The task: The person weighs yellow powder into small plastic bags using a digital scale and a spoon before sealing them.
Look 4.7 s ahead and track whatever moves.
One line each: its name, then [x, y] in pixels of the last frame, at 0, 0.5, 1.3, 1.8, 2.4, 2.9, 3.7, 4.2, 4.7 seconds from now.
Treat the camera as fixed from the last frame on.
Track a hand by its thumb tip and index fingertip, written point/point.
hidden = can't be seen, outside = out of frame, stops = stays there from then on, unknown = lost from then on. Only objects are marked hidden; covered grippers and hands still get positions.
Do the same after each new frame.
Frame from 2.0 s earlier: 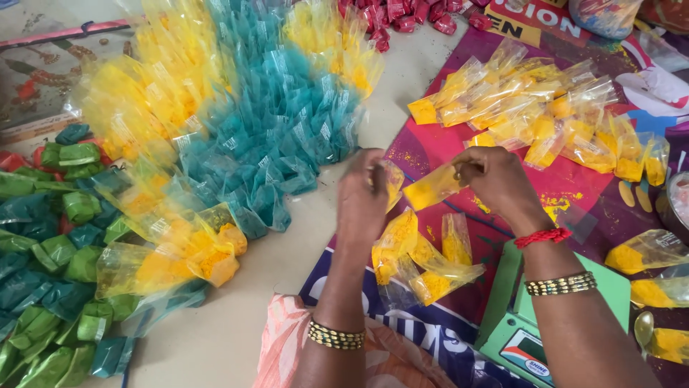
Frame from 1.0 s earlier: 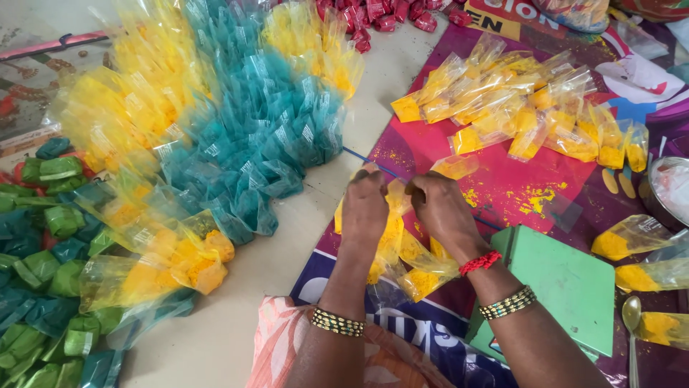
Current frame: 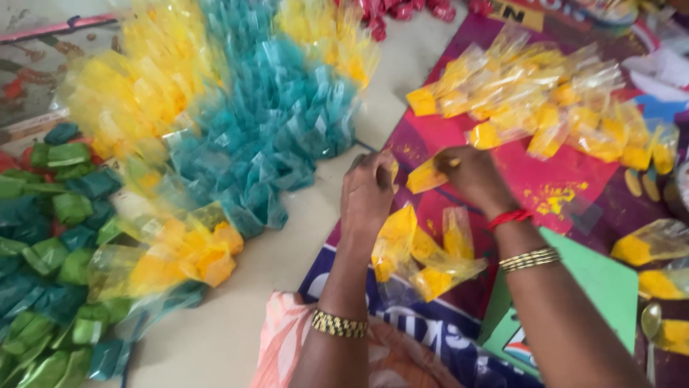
small clear bag with a little yellow powder: [427, 175] [426, 207] stops
narrow clear bag of yellow powder: [458, 234] [455, 243] [478, 223] [470, 217] [469, 208] [481, 205] stops
open clear bag of yellow powder: [395, 237] [395, 237] [395, 237] [395, 237] [395, 237] [389, 252] [463, 254] [503, 326] outside
left hand: [381, 171]/[385, 165] [383, 177]/[388, 167] [388, 177]/[394, 169] [387, 178]/[391, 168] [388, 180]/[392, 170] [384, 195]/[386, 182] [415, 227]/[446, 231] [449, 273]/[478, 279] [548, 373]/[563, 364]
right hand: [433, 174]/[433, 167] [463, 224]/[463, 214] [494, 220]/[489, 203] [476, 222]/[471, 196] [488, 220]/[484, 189] [398, 251]/[400, 243] [509, 245]/[511, 226] outside/[547, 360] outside

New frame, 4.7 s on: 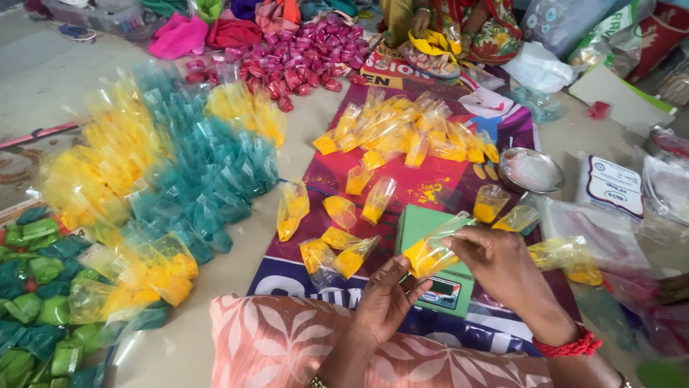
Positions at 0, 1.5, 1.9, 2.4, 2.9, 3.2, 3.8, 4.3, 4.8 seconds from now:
open clear bag of yellow powder: [435, 249] [495, 247] [515, 227] [472, 220] [505, 265] [511, 254] stops
left hand: [398, 259]/[412, 256] [386, 243]/[393, 244] [396, 267]/[399, 266] [418, 346]/[413, 335] [419, 333]/[411, 305] [414, 338]/[412, 318] [425, 329]/[425, 313] [424, 341]/[419, 307] [423, 327]/[425, 307]
right hand: [450, 246]/[451, 240] [501, 259]/[503, 251] [531, 213]/[526, 213] [491, 210]/[489, 206] [518, 257]/[516, 255] [499, 282]/[501, 271] [458, 347]/[456, 321] [460, 323]/[453, 312] [469, 308]/[461, 307]

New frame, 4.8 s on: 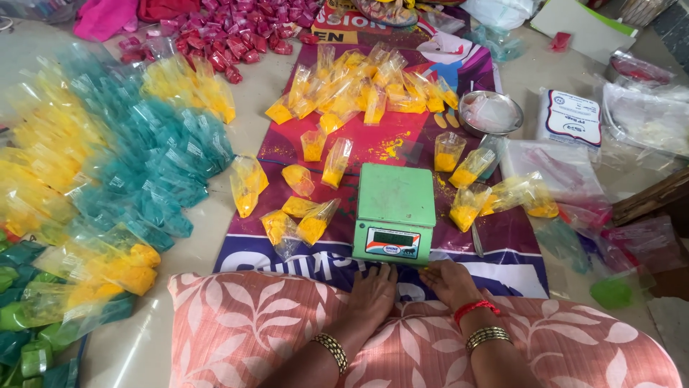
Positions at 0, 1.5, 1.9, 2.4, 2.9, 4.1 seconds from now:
left hand: [387, 286]/[389, 267] [387, 293]/[388, 255] [383, 291]/[386, 256] [382, 280]/[384, 255] [380, 275]/[379, 258] [402, 300]/[406, 273]
right hand: [433, 262]/[426, 262] [430, 253]/[427, 254] [428, 256]/[426, 257] [428, 256]/[425, 258] [427, 257]/[422, 258] [406, 308]/[421, 274]

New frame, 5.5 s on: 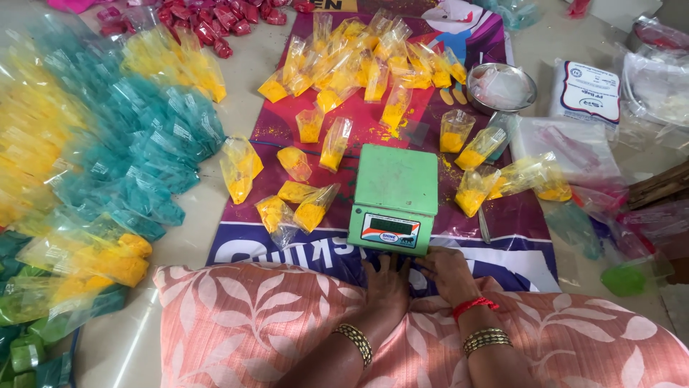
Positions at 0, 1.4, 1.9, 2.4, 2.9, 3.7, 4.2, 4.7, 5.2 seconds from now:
left hand: [405, 287]/[405, 257] [398, 254]/[400, 254] [398, 249]/[399, 243] [401, 249]/[401, 246] [402, 250]/[405, 248] [345, 232]/[349, 235] [354, 237]/[362, 236] [361, 238]/[364, 234] [368, 246]/[363, 245]
right hand: [427, 259]/[421, 248] [440, 246]/[430, 246] [438, 244]/[431, 245] [437, 246]/[431, 246] [438, 248]/[430, 246] [428, 252]/[426, 247] [432, 249]/[433, 243] [435, 244]/[434, 240] [434, 254]/[435, 244]

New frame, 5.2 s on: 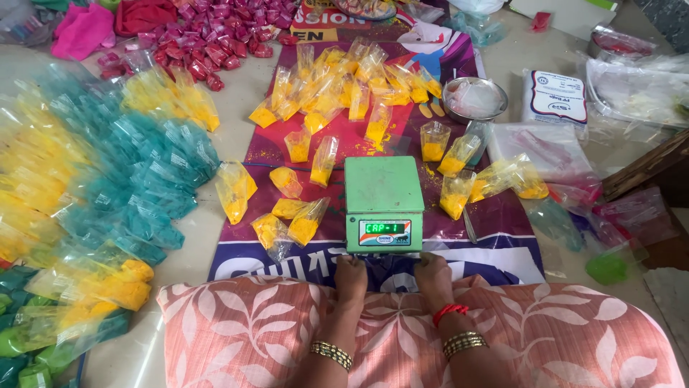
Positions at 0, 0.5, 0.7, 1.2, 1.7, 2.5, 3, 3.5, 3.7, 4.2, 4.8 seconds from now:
open clear bag of yellow powder: [455, 196] [455, 196] [455, 196] [455, 196] [453, 198] [438, 203] [455, 198] [465, 189] [468, 193] [454, 220] [462, 201]
left hand: [357, 259]/[352, 258] [378, 282]/[372, 262] [380, 281]/[374, 267] [377, 282]/[374, 270] [327, 224]/[332, 220] [334, 227]/[337, 223] [330, 231]/[334, 226] [330, 236]/[333, 233] [332, 237]/[335, 234] [336, 239]/[337, 235] [338, 240]/[338, 236]
right hand: [419, 261]/[420, 251] [395, 285]/[392, 258] [391, 281]/[389, 261] [408, 277]/[405, 262] [459, 188]/[458, 172] [449, 211]/[449, 199] [465, 185]/[459, 182] [476, 172]/[475, 165] [479, 176]/[477, 171] [454, 219]/[457, 211] [473, 202]/[470, 199]

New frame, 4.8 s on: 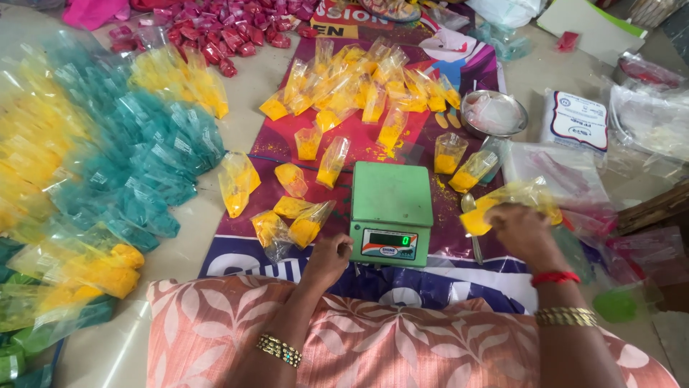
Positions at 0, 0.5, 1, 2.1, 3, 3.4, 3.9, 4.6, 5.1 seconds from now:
open clear bag of yellow powder: [480, 219] [469, 221] [406, 184] stops
steel spoon: [474, 231] [474, 231] [474, 231] [474, 231] [481, 219] [510, 179] [563, 211] [458, 148] [390, 127]
long clear bag of yellow powder: [504, 197] [504, 197] [504, 197] [504, 197] [504, 197] [515, 199] [479, 216] stops
right hand: [493, 222]/[490, 218] [485, 209]/[479, 211] [420, 162]/[418, 161] [486, 239]/[487, 236] [473, 246]/[482, 244] [515, 211]/[521, 205] [565, 224]/[566, 217] [515, 163]/[517, 146] [443, 168]/[447, 146]

